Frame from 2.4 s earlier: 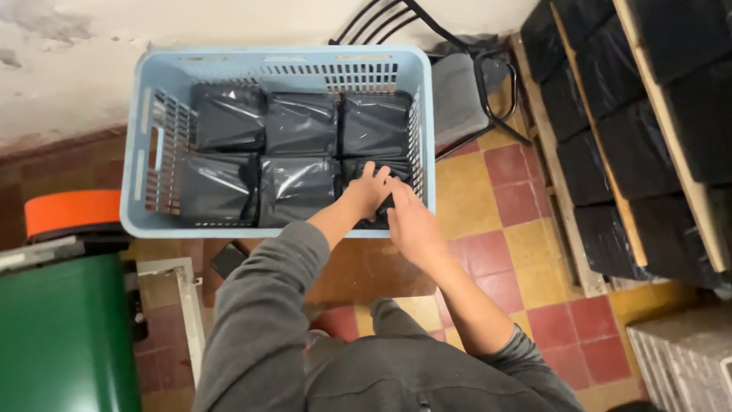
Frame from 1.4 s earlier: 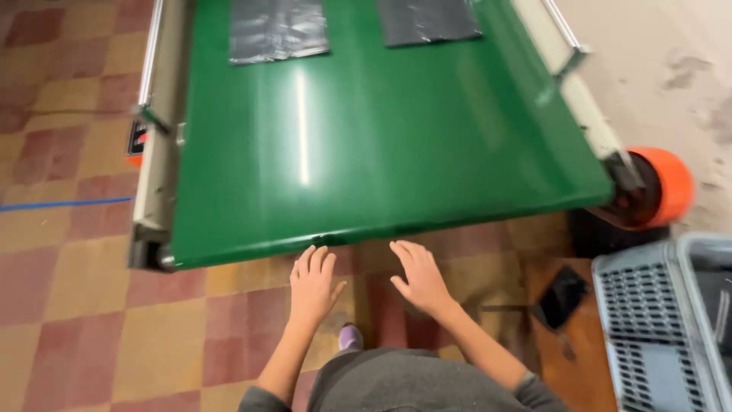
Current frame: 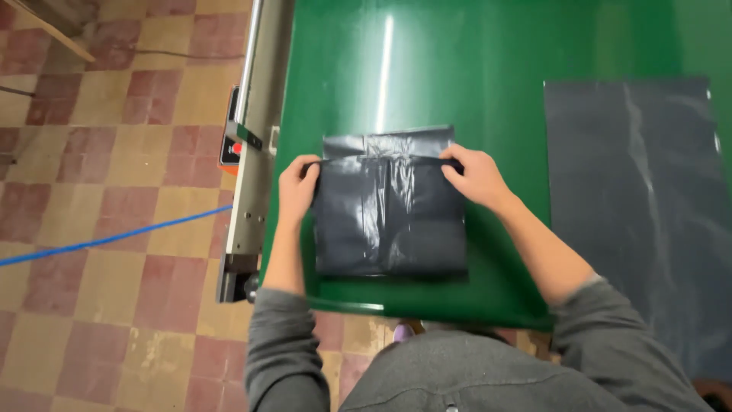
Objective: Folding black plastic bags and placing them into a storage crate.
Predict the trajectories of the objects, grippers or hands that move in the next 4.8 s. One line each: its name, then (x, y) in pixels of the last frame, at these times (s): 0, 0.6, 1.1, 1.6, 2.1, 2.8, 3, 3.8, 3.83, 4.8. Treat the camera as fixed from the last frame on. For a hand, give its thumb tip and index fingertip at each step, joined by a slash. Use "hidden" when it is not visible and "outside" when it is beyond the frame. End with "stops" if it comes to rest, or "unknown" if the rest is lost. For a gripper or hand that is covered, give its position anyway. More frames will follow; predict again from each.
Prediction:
black plastic bag: (389, 208) (388, 208) (408, 211) (414, 226) (416, 247) (562, 199) stops
black plastic bag: (640, 206) (640, 206) (640, 206) (640, 206) (640, 206) (640, 206) (718, 231) outside outside (704, 163)
left hand: (316, 166)/(318, 162) (354, 179)/(347, 170) (314, 173)/(349, 178) (354, 253)/(351, 250) (381, 204)/(384, 227) (548, 309)/(544, 273) (626, 321)/(656, 309) (616, 168)/(604, 174) (613, 169)/(598, 174) (643, 151)/(645, 157)
right hand: (443, 171)/(442, 161) (421, 160)/(422, 149) (451, 246)/(447, 237) (410, 273)/(400, 249) (427, 270)/(422, 263) (557, 329)/(551, 320) (630, 321)/(631, 306) outside outside (715, 125)/outside

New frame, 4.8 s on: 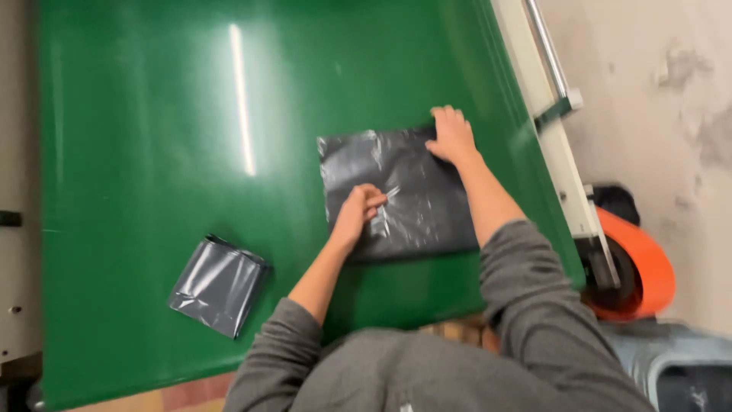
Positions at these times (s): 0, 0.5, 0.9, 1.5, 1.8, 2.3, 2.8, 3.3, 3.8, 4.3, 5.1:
black plastic bag: (218, 286) (218, 286) (218, 286) (218, 286) (218, 286) (218, 286) (250, 270) (309, 296) outside outside hidden
black plastic bag: (400, 192) (414, 214) (410, 228) (423, 234) (439, 233) (322, 244) (269, 234) (318, 290) outside outside hidden
left hand: (358, 184)/(376, 185) (324, 180)/(362, 188) (364, 264)/(358, 249) (398, 200)/(387, 220) (421, 211)/(405, 199) (284, 259)/(270, 247) (256, 216)/(238, 209) (298, 264)/(296, 251) outside outside outside
right hand: (429, 143)/(434, 110) (475, 239)/(468, 228) (455, 251)/(449, 229) (445, 248)/(437, 244) (453, 249)/(440, 242) (346, 256)/(356, 227) (291, 253)/(307, 234) (317, 290)/(360, 241) outside outside outside

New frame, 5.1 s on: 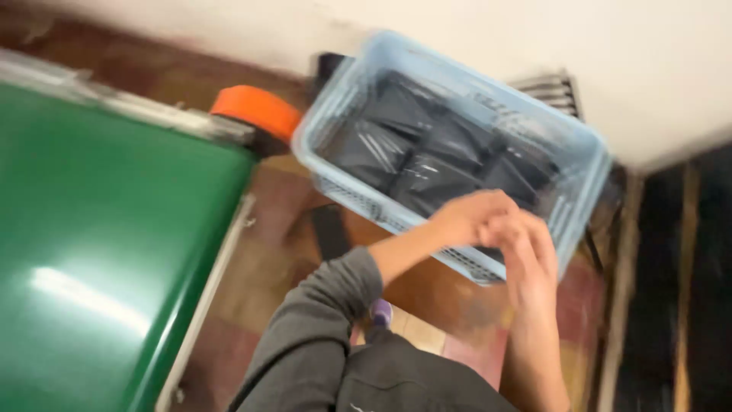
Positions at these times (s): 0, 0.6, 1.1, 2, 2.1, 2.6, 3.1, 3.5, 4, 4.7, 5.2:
black plastic bag: hidden outside outside outside outside outside outside outside outside (208, 372) (208, 372)
black plastic bag: hidden (212, 229) (212, 229) (212, 229) (212, 229) (212, 229) (212, 229) (212, 229) (212, 229) (258, 212) (251, 218)
left hand: (498, 238)/(512, 219) outside outside outside outside outside outside outside outside (302, 285)/(300, 266) (243, 260)/(241, 262)
right hand: (523, 237)/(510, 222) outside outside (71, 396)/(57, 391) (71, 395)/(55, 393) outside outside outside outside (347, 262)/(339, 250) (312, 174)/(304, 168)

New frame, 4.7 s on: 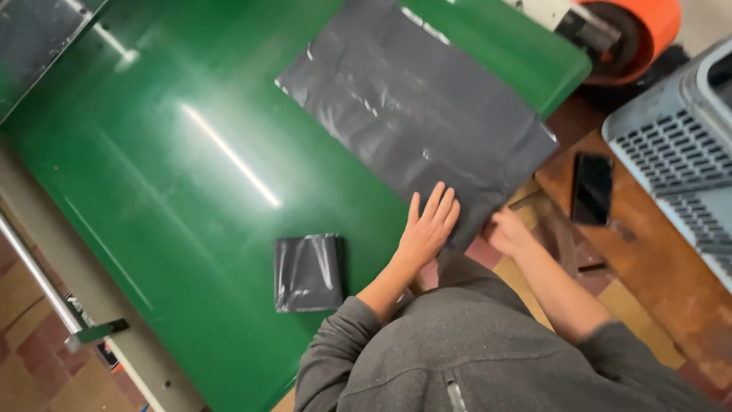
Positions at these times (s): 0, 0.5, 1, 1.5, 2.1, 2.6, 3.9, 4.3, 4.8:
black plastic bag: (309, 272) (309, 272) (309, 272) (309, 272) (309, 272) (309, 272) (296, 252) (298, 246) (407, 248)
black plastic bag: (414, 120) (407, 123) (382, 118) (382, 108) (402, 102) (414, 128) (295, 230) (300, 233) (409, 241)
left hand: (446, 223)/(453, 200) (392, 171)/(387, 171) (316, 136)/(314, 141) (329, 128)/(349, 121) (378, 152)/(348, 141) (407, 127)/(411, 142) (265, 245)/(251, 245) (270, 243)/(256, 242) (394, 250)/(396, 231)
right hand: (486, 213)/(479, 195) (502, 89)/(492, 79) (377, 46)/(370, 19) (377, 41)/(371, 34) (465, 94)/(453, 90) (436, 173)/(426, 173) (302, 244)/(298, 229) (306, 244)/(309, 209) (428, 251)/(431, 213)

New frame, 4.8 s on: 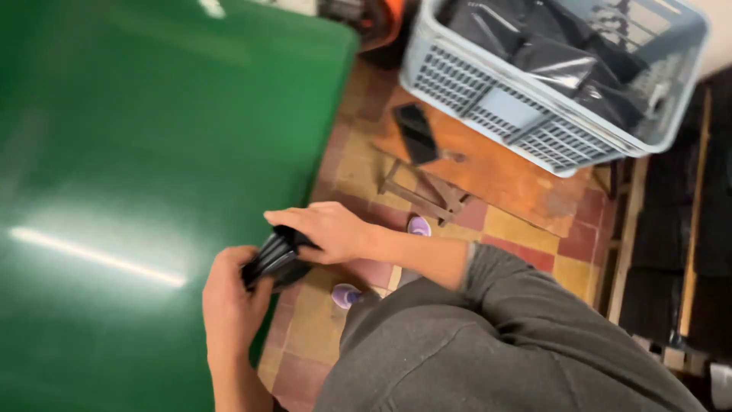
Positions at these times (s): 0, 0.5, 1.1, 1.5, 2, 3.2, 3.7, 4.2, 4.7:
black plastic bag: (278, 263) (470, 76) hidden hidden hidden hidden hidden hidden hidden
black plastic bag: (280, 256) (449, 84) outside outside hidden hidden hidden hidden hidden
black plastic bag: hidden hidden hidden hidden outside (272, 353) (333, 361) (319, 382) (301, 380)
left hand: (263, 273)/(249, 254) (456, 89)/(454, 51) (440, 34)/(428, 11) (424, 73)/(415, 54) (390, 157)/(364, 147) outside outside outside outside/(288, 381)
right hand: (299, 252)/(271, 215) (498, 51)/(502, 36) outside outside outside (386, 284)/(378, 284) (283, 299)/(281, 293) (273, 322)/(251, 311) (263, 313)/(254, 314)

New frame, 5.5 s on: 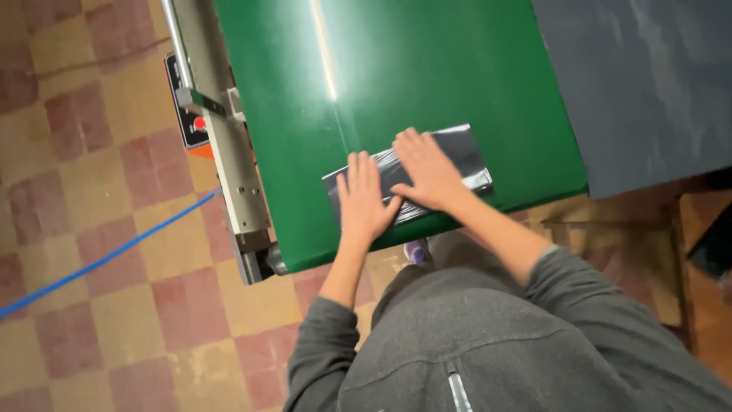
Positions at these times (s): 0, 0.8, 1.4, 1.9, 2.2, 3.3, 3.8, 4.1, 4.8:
black plastic bag: (408, 177) (445, 179) (521, 184) stops
black plastic bag: (640, 92) (640, 92) (640, 92) outside (700, 30) (678, 15) (699, 8) (706, 36) (703, 39)
left hand: (400, 196)/(370, 158) (396, 147)/(399, 173) (559, 192)/(570, 160) outside (604, 38)/(599, 36) (534, 47)/(566, 35) (602, 92)/(605, 86) (687, 67)/(663, 81) (694, 20)/(673, 21)
right hand: (389, 189)/(393, 141) (463, 204)/(457, 207) (600, 218)/(592, 204) outside outside outside (704, 68)/(693, 45) (662, 119)/(650, 108) (718, 62)/(713, 58)

